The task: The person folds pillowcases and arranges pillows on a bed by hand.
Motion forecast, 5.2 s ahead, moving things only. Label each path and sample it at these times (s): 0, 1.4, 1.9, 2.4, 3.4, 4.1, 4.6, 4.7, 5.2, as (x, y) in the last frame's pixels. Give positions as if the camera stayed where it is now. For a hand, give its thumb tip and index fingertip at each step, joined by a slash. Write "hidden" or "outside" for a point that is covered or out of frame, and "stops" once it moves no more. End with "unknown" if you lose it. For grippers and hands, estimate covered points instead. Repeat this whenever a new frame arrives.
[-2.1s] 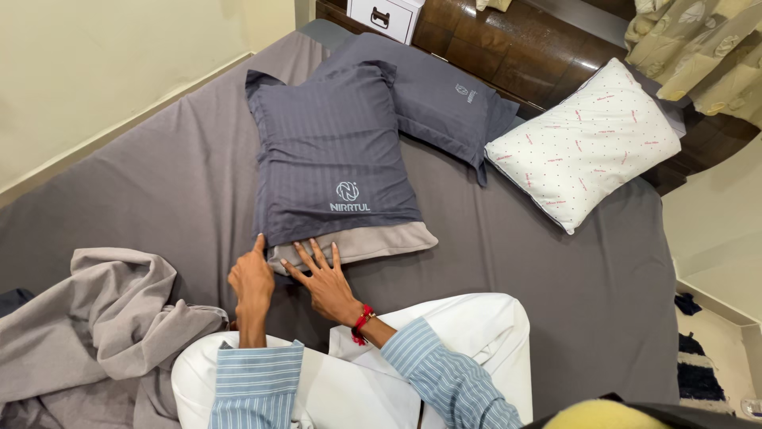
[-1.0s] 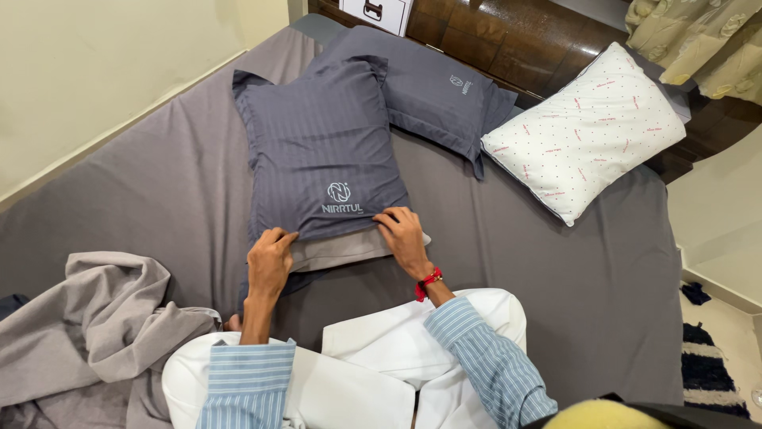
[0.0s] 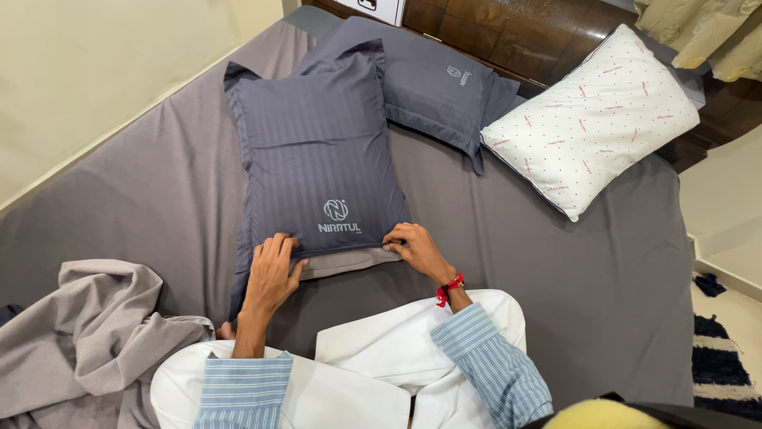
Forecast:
beige pillow in dark grey striped pillowcase: (318, 166) (323, 167) (317, 170) (313, 176) (314, 180) (321, 180) (325, 187) (324, 186) (316, 177)
left hand: (304, 260)/(297, 244) (276, 254)/(242, 241) (250, 252)/(228, 234) (349, 274)/(349, 259) (379, 250)/(380, 247) (376, 235)/(391, 221) (383, 259)/(387, 232) (356, 247)/(366, 224) (276, 241)/(283, 233)
right hand: (385, 247)/(385, 242) (417, 235)/(416, 219) (404, 239)/(405, 233) (403, 240)/(405, 238) (402, 260)/(406, 259) (400, 269)/(411, 268) (398, 246)/(401, 240) (398, 246)/(399, 241) (383, 247)/(383, 240)

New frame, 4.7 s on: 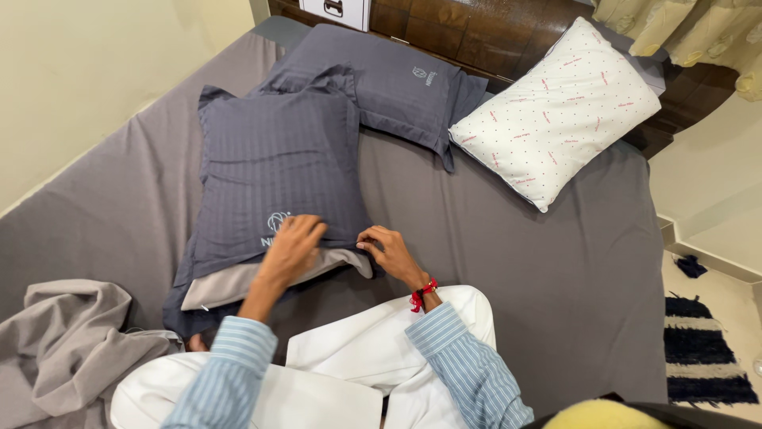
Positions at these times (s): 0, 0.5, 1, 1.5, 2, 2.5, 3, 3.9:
beige pillow in dark grey striped pillowcase: (280, 189) (271, 181) (272, 179) (276, 194) (291, 265) (309, 328) (312, 316) (303, 304)
left hand: (315, 250)/(323, 226) (231, 247)/(237, 240) (229, 267)/(231, 239) (216, 287)/(215, 266) (209, 343)/(229, 310) (279, 255)/(264, 232) (307, 242)/(301, 244) (224, 247)/(220, 240)
right hand: (358, 245)/(360, 241) (342, 248)/(342, 241) (359, 252)/(360, 256) (374, 261)/(381, 266) (433, 302)/(416, 303) (352, 249)/(344, 239) (329, 235)/(332, 233) (357, 229)/(356, 224)

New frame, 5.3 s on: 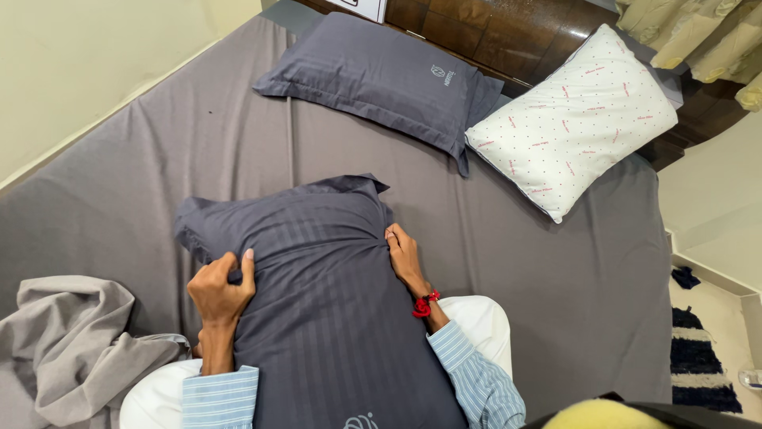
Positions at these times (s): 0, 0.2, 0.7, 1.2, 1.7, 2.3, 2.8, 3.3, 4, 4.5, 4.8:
left hand: (248, 251)/(235, 273) (236, 251)/(230, 266) (259, 253)/(254, 255) (199, 253)/(175, 254) (246, 250)/(221, 268) (208, 253)/(188, 270) (235, 257)/(240, 251) (244, 253)/(246, 251) (214, 266)/(216, 261) (234, 265)/(238, 262) (238, 266)/(239, 265)
right hand: (392, 233)/(389, 238) (395, 234)/(390, 239) (383, 234)/(383, 230) (395, 236)/(391, 239) (400, 237)/(398, 243) (397, 233)/(395, 238) (400, 235)/(403, 218) (391, 230)/(391, 228) (396, 232)/(394, 232) (392, 233)/(390, 232) (388, 237)/(387, 236)

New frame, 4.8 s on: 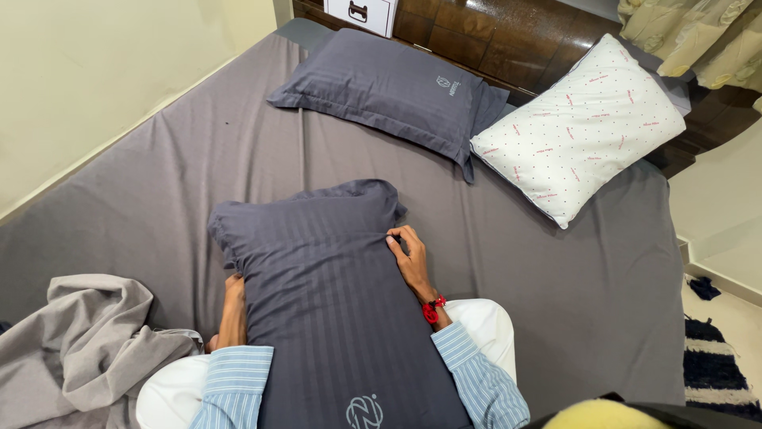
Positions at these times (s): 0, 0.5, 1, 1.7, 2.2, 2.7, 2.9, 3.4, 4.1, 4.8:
beige pillow in dark grey striped pillowcase: (332, 304) (337, 305) (336, 304) (336, 302) (332, 304) (323, 269) (317, 272) (324, 279) stops
left hand: (247, 266)/(248, 265) (235, 268)/(230, 266) (220, 247)/(237, 262) (211, 243)/(208, 250) (260, 251)/(256, 269) (252, 203)/(213, 191) (296, 264)/(273, 239) (312, 270)/(307, 268) (313, 272)/(307, 279) (252, 279)/(257, 278)
right hand: (389, 237)/(389, 236) (391, 240)/(390, 239) (396, 241)/(396, 240) (406, 229)/(405, 226) (394, 262)/(396, 237) (392, 219)/(399, 192) (385, 246)/(384, 225) (375, 263)/(377, 257) (395, 263)/(393, 263) (404, 262)/(404, 259)

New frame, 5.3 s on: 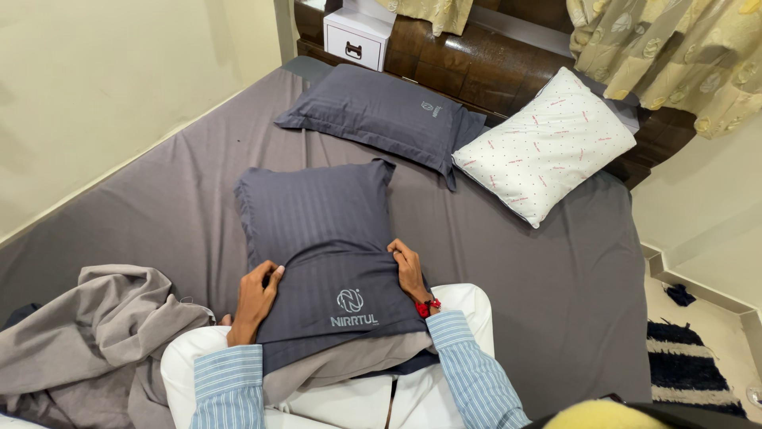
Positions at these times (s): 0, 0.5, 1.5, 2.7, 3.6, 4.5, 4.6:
beige pillow in dark grey striped pillowcase: (326, 265) (327, 262) (327, 203) (327, 203) (327, 207) stops
left hand: (284, 264)/(278, 269) (277, 264)/(252, 268) (307, 274)/(301, 263) (257, 275)/(258, 261) (266, 275)/(241, 264) (388, 302)/(392, 277) (398, 294)/(407, 268)
right hand: (396, 252)/(392, 253) (392, 248)/(397, 251) (377, 266)/(374, 248) (400, 262)/(396, 253) (425, 264)/(427, 258) (424, 266)/(424, 262) (424, 266)/(424, 263)

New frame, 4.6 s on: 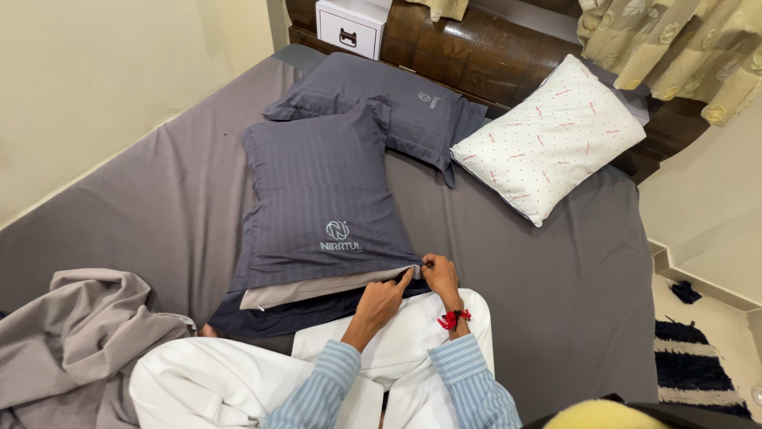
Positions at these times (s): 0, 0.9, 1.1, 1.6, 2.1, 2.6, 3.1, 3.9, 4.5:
left hand: (397, 295)/(406, 268) (388, 292)/(396, 263) (387, 292)/(395, 261) (392, 291)/(396, 268) (398, 293)/(397, 267) (396, 280)/(393, 273) (404, 284)/(395, 271) (419, 293)/(405, 267) (421, 294)/(417, 279)
right hand: (424, 266)/(424, 263) (420, 257)/(421, 257) (413, 263)/(417, 257) (408, 269)/(425, 272) (412, 267)/(418, 270) (405, 263)/(411, 248) (408, 257)/(412, 249) stops

